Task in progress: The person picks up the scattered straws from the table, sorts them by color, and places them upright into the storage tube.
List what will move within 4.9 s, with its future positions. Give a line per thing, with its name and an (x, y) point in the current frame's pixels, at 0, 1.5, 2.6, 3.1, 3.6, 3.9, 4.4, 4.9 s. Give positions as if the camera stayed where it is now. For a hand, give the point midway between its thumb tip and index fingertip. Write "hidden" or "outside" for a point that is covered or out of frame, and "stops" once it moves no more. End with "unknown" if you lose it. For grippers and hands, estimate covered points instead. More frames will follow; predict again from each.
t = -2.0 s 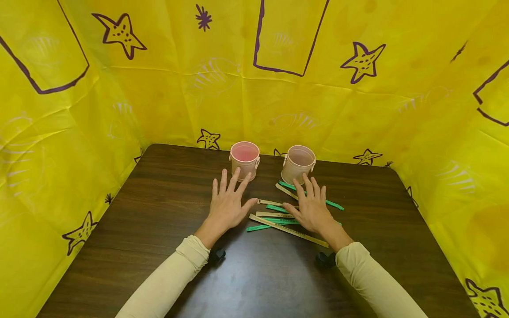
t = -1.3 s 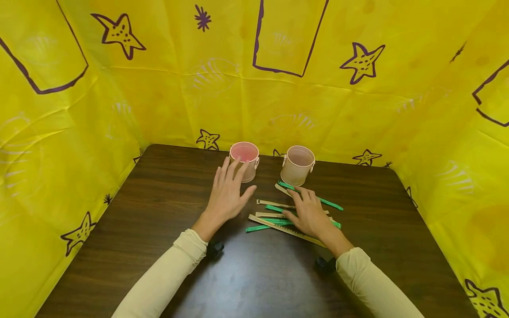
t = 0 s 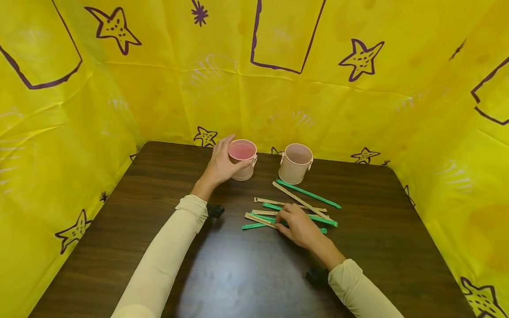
tan paper-wrapped straw: (282, 229) (282, 211) (290, 174) (298, 148) (289, 139) (280, 142) (268, 148) (259, 151)
right hand: (273, 227) (274, 211) (288, 166) (299, 143) (290, 134) (281, 137) (269, 142) (270, 146)

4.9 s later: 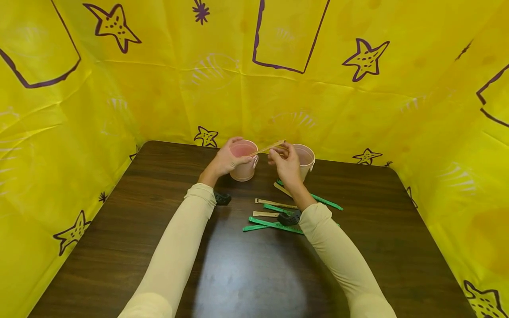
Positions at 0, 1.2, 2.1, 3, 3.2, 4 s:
tan paper-wrapped straw: (292, 196) (301, 202) (299, 201) (297, 167) (301, 156) (278, 146)
right hand: (272, 146) (291, 197) (290, 198) (294, 163) (300, 154) (276, 143)

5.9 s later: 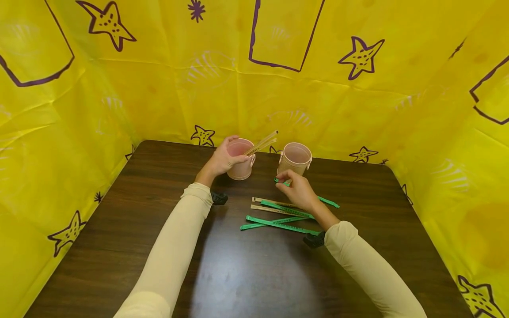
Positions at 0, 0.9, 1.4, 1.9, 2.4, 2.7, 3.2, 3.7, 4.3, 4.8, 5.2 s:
tan paper-wrapped straw: (288, 204) (288, 203) (286, 187) (292, 157) (293, 139) (282, 141) (264, 146) (257, 150) stops
right hand: (274, 183) (278, 204) (280, 188) (287, 155) (288, 137) (277, 138) (260, 144) (257, 147) (265, 172) (275, 206) (274, 213)

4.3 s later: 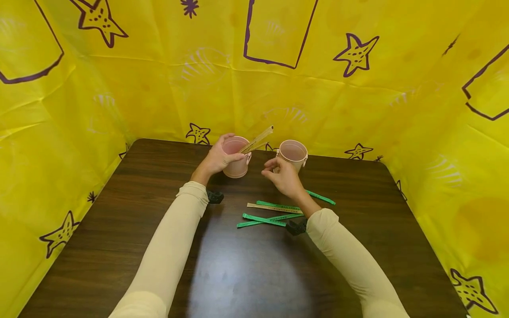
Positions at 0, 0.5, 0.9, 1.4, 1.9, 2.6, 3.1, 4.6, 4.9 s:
tan paper-wrapped straw: (284, 209) (284, 209) (285, 210) (283, 206) (277, 180) (289, 139) (268, 138) (252, 148) (252, 148)
right hand: (261, 170) (271, 204) (270, 210) (268, 207) (264, 175) (288, 134) (268, 134) (273, 164) (283, 181)

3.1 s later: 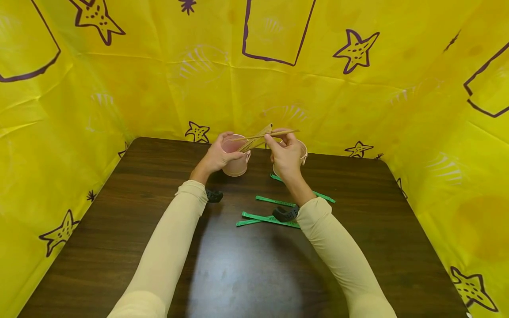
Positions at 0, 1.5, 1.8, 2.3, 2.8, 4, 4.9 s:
tan paper-wrapped straw: (266, 136) (252, 146) stops
green paper-wrapped straw: (291, 205) (291, 205) (291, 205) (292, 204) (292, 205) (293, 207) (315, 190)
left hand: (235, 143) (235, 143) (235, 143) (235, 142) (258, 151) (295, 147) (294, 146)
right hand: (267, 132) (272, 162) (282, 180) (284, 202) (283, 208) (283, 209) (306, 191)

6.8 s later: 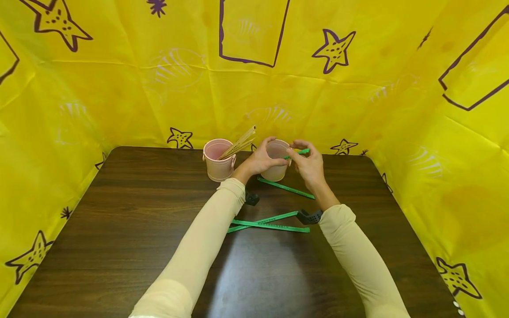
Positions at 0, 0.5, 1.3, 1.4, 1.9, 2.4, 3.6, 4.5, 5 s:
green paper-wrapped straw: (291, 190) (291, 190) (289, 198) (289, 199) (292, 198) (301, 190) (310, 148) (295, 152) (291, 152)
right hand: (288, 146) (292, 170) (284, 199) (284, 200) (288, 200) (293, 190) (304, 146) (301, 145) (303, 169)

